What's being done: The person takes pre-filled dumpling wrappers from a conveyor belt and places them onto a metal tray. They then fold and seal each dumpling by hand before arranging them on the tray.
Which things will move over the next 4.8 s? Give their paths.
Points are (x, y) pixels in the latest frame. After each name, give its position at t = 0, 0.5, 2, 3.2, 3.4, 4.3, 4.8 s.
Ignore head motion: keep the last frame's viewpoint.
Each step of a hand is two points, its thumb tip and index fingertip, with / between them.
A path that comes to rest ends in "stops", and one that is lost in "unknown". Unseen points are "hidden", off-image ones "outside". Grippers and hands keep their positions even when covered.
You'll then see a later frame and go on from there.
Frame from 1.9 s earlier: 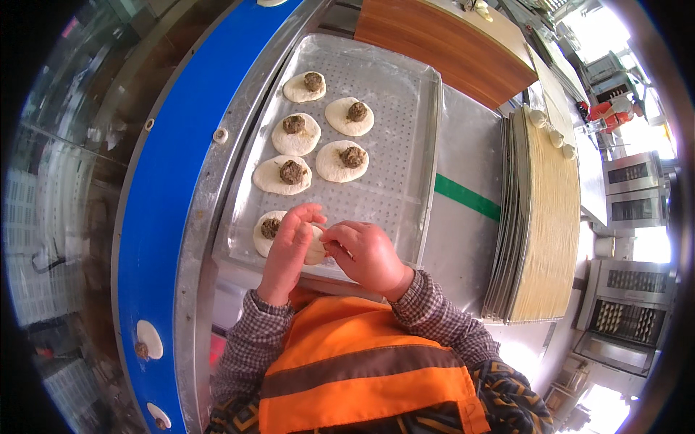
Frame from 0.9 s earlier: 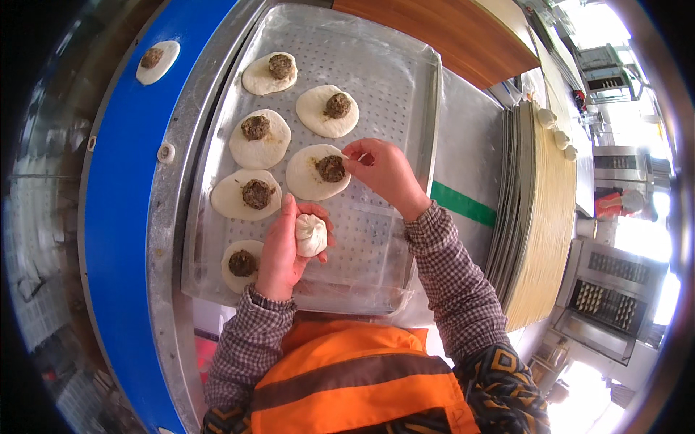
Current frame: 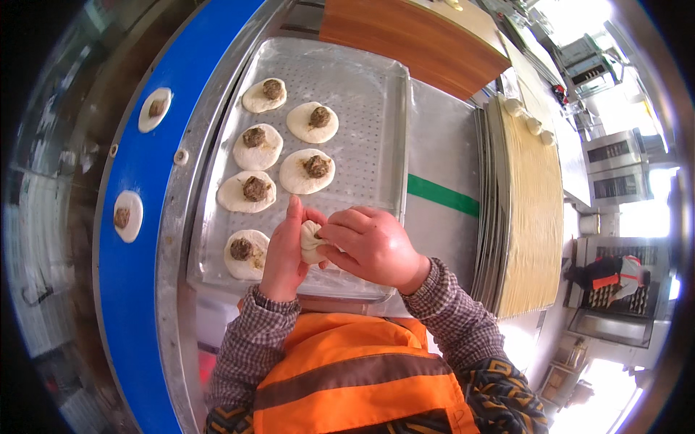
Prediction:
pleated dumpling: (312, 242) (419, 220) (526, 151) stops
dough wrapper with filling: (313, 122) (313, 122) (313, 126) (306, 49) (306, 49) (308, 55) (301, 31)
dough wrapper with filling: (307, 171) (307, 171) (263, 149) (272, 70) (272, 70) (278, 76) (273, 79)
left hand: (284, 200)/(318, 221) (363, 165)/(393, 168) (249, 130)/(260, 122) (256, 106)/(253, 98) (256, 102)/(254, 100) (273, 72)/(270, 60) (277, 81)/(274, 67)
right hand: (330, 252)/(325, 235) (423, 232)/(436, 193) (309, 129)/(322, 122) (300, 79)/(300, 81) (283, 90)/(282, 98) (317, 58)/(325, 64) (306, 28)/(311, 22)

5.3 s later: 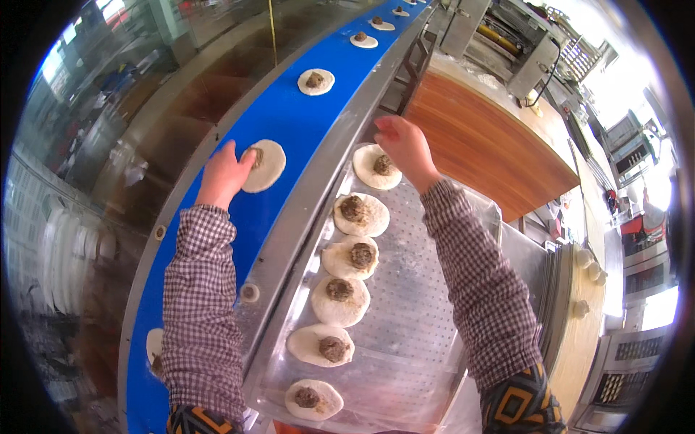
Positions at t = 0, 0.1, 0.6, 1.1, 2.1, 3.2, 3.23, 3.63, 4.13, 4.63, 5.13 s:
dough wrapper with filling: (262, 165) (255, 180) (209, 260) (178, 340) (412, 298) hidden hidden hidden (418, 225) stops
dough wrapper with filling: (316, 81) (316, 81) (266, 139) (224, 208) (462, 189) (440, 192) (439, 192) (433, 192) stops
dough wrapper with filling: (381, 24) (381, 24) (381, 24) (381, 24) (381, 24) (200, 294) (197, 299) (165, 362) (168, 401) outside (416, 335)
dough wrapper with filling: (401, 12) (401, 12) (401, 12) (401, 12) (401, 12) (298, 138) (297, 142) (257, 198) (203, 292) (337, 283) (412, 272)
left hand: (252, 151)/(235, 147) (245, 167)/(230, 169) (198, 241)/(193, 235) (173, 347)/(165, 324) (412, 292)/(410, 266) (199, 289)/(185, 272) (198, 298)/(185, 279) (171, 355)/(161, 338) (141, 382)/(145, 373) outside/(150, 425) (414, 329)/(403, 317)
right hand: (376, 139)/(377, 123) (351, 119)/(346, 101) (263, 139)/(269, 129) (216, 205)/(236, 181) (457, 187)/(454, 178) (300, 137)/(288, 119) (293, 142)/(281, 125) (243, 201)/(257, 197) (198, 292)/(206, 268) (325, 294)/(321, 270) (424, 265)/(432, 248)

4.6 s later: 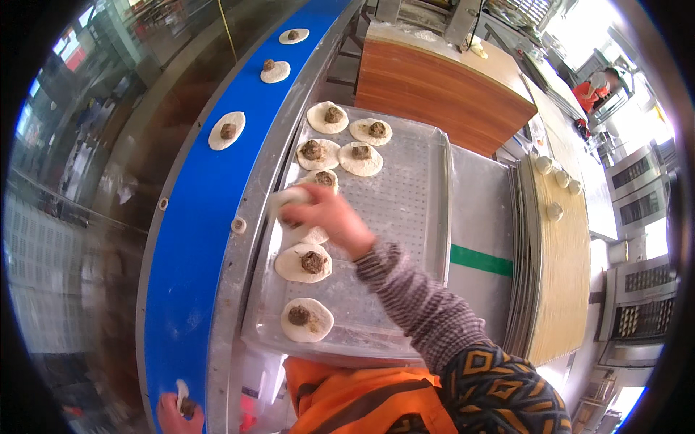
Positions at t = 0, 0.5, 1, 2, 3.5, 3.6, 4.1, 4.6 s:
dough wrapper with filling: (185, 399) (381, 253) (373, 253) stops
dough wrapper with filling: (291, 203) (365, 199) stops
dough wrapper with filling: (227, 130) (227, 130) (172, 259) (165, 391) (359, 336) stops
dough wrapper with filling: (275, 72) (275, 72) (275, 72) (193, 341) hidden hidden (366, 293) (366, 293)
dough wrapper with filling: (293, 36) (293, 36) (293, 36) (293, 36) (169, 394) (172, 402) outside (283, 349)
left hand: (195, 408)/(165, 391) (380, 249)/(367, 240) (186, 272)/(172, 261) (164, 392)/(152, 378) (176, 393)/(167, 395) (178, 400)/(173, 401) outside/(166, 429) (254, 351)/(251, 329)
right hand: (282, 211)/(280, 199) (376, 192)/(382, 178) (236, 163)/(215, 144) (194, 339)/(190, 316) (324, 302)/(318, 291) (329, 304)/(322, 293) (365, 309)/(359, 296) (389, 346)/(384, 306)

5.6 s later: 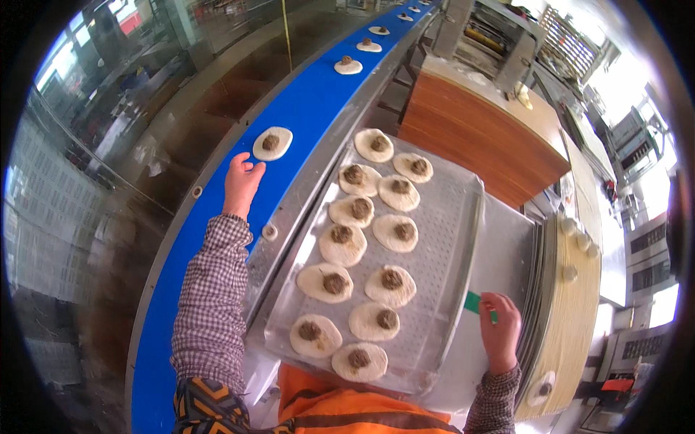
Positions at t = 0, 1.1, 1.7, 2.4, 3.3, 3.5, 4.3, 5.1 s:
dough wrapper with filling: (273, 143) (197, 281) (174, 343) (442, 238) (436, 236) stops
dough wrapper with filling: (347, 66) (287, 138) (237, 206) (451, 179) hidden hidden (453, 184) (453, 184)
dough wrapper with filling: (379, 30) (379, 30) (379, 30) (379, 30) (217, 227) (199, 250) (165, 342) (434, 309)
dough wrapper with filling: (405, 16) (405, 16) (405, 16) (405, 16) (405, 16) (405, 16) (239, 211) (437, 215)
left hand: (263, 162)/(250, 155) (188, 294)/(178, 277) (174, 353)/(163, 348) (451, 229)/(446, 222) (214, 221)/(207, 211) (197, 245)/(188, 238) (168, 352)/(159, 352) (437, 301)/(441, 290)
right hand: (486, 305)/(486, 297) (284, 134)/(289, 126) (230, 207)/(233, 188) (462, 174)/(460, 173) (366, 139)/(364, 134) (319, 119)/(305, 105) (233, 209)/(244, 197) (447, 221)/(447, 212)

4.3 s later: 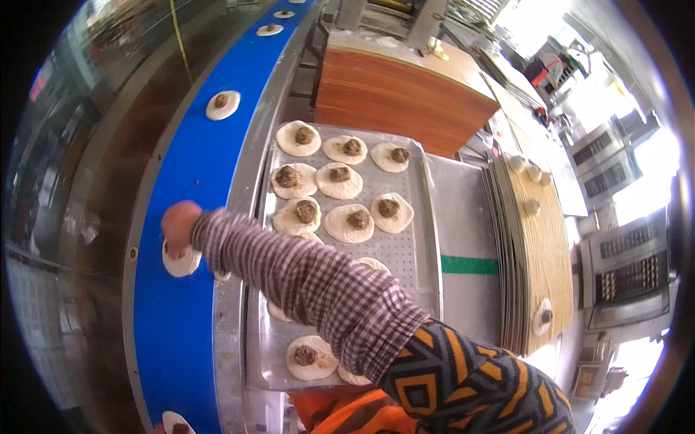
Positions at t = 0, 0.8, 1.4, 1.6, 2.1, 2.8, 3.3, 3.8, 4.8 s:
dough wrapper with filling: (392, 212) (392, 212) (382, 215) (392, 211) (389, 181) stops
dough wrapper with filling: (177, 424) (415, 288) (409, 266) stops
dough wrapper with filling: (181, 256) (402, 194) (453, 188) (458, 199) (403, 220) stops
dough wrapper with filling: (269, 29) (269, 29) (269, 29) (269, 29) (269, 29) (175, 275) (168, 361) (181, 424) (432, 356)
dough wrapper with filling: (283, 14) (283, 14) (283, 14) (283, 14) (283, 14) (283, 14) (191, 237) (170, 343) (413, 310)
left hand: (184, 430)/(176, 432) (415, 279)/(413, 265) (372, 220)/(361, 202) (386, 214)/(382, 196) (385, 168)/(370, 149) (168, 287)/(153, 277) (165, 374)/(150, 366) (175, 431)/(166, 425) (420, 351)/(409, 333)
right hand: (175, 260)/(180, 241) (400, 198)/(395, 188) (463, 184)/(453, 176) (463, 199)/(455, 190) (408, 218)/(403, 212) (307, 178)/(299, 164) (180, 256)/(179, 238) (167, 343)/(166, 327) (422, 310)/(417, 285)

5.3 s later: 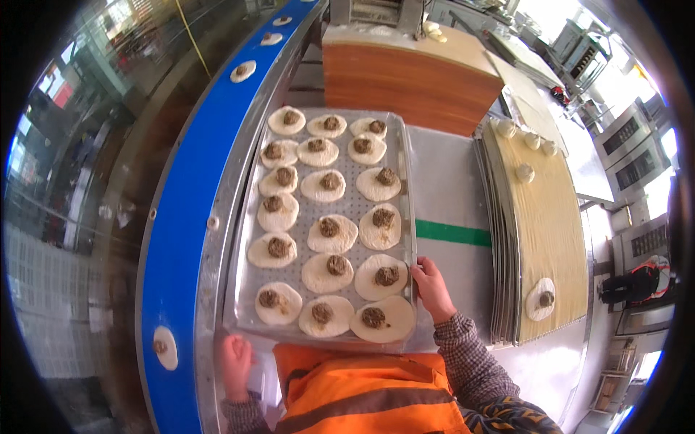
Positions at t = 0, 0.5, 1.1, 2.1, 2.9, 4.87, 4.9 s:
perforated metal tray: (324, 215) (339, 196) (352, 103) stops
dough wrapper with filling: (279, 181) (289, 171) (319, 79) (317, 84) stops
dough wrapper with filling: (287, 120) (288, 117) (325, 48) (316, 49) stops
dough wrapper with filling: (279, 154) (286, 147) (320, 64) (313, 64) stops
dough wrapper with filling: (317, 151) (322, 144) (349, 65) (340, 64) stops
dough wrapper with filling: (327, 126) (327, 120) (354, 53) (344, 54) stops
dough wrapper with filling: (332, 233) (349, 216) (360, 110) (351, 105) stops
dough wrapper with filling: (323, 186) (333, 173) (353, 83) (345, 82) stops
dough wrapper with filling: (326, 316) (354, 292) (353, 161) hidden (331, 158) stops
dough wrapper with filling: (328, 272) (349, 251) (356, 133) (347, 126) stops
dough wrapper with filling: (367, 149) (367, 139) (384, 67) (371, 66) stops
dough wrapper with filling: (369, 128) (366, 118) (386, 55) (374, 56) stops
dough wrapper with filling: (381, 226) (391, 207) (394, 110) (381, 107) stops
dough wrapper with filling: (379, 183) (384, 169) (392, 85) (378, 85) stops
dough wrapper with filling: (383, 319) (404, 293) (398, 169) (391, 154) stops
dough wrapper with filling: (381, 277) (397, 256) (396, 141) (384, 132) stops
dough wrapper with filling: (271, 39) (271, 39) (271, 39) (197, 221) (161, 322) (249, 344) (249, 344)
dough wrapper with filling: (282, 21) (282, 21) (282, 21) (282, 21) (190, 227) (267, 298) (267, 298)
left hand: (247, 344)/(241, 336) (264, 310)/(267, 311) (277, 159)/(280, 158) (199, 218)/(189, 217) (182, 326)/(177, 326) (188, 309)/(175, 298) (182, 305)/(169, 294)
right hand: (411, 266)/(408, 265) (425, 237)/(422, 240) (422, 137)/(420, 140) (332, 146)/(329, 143) (193, 230)/(199, 218) (250, 250)/(242, 228) (243, 241)/(233, 219)

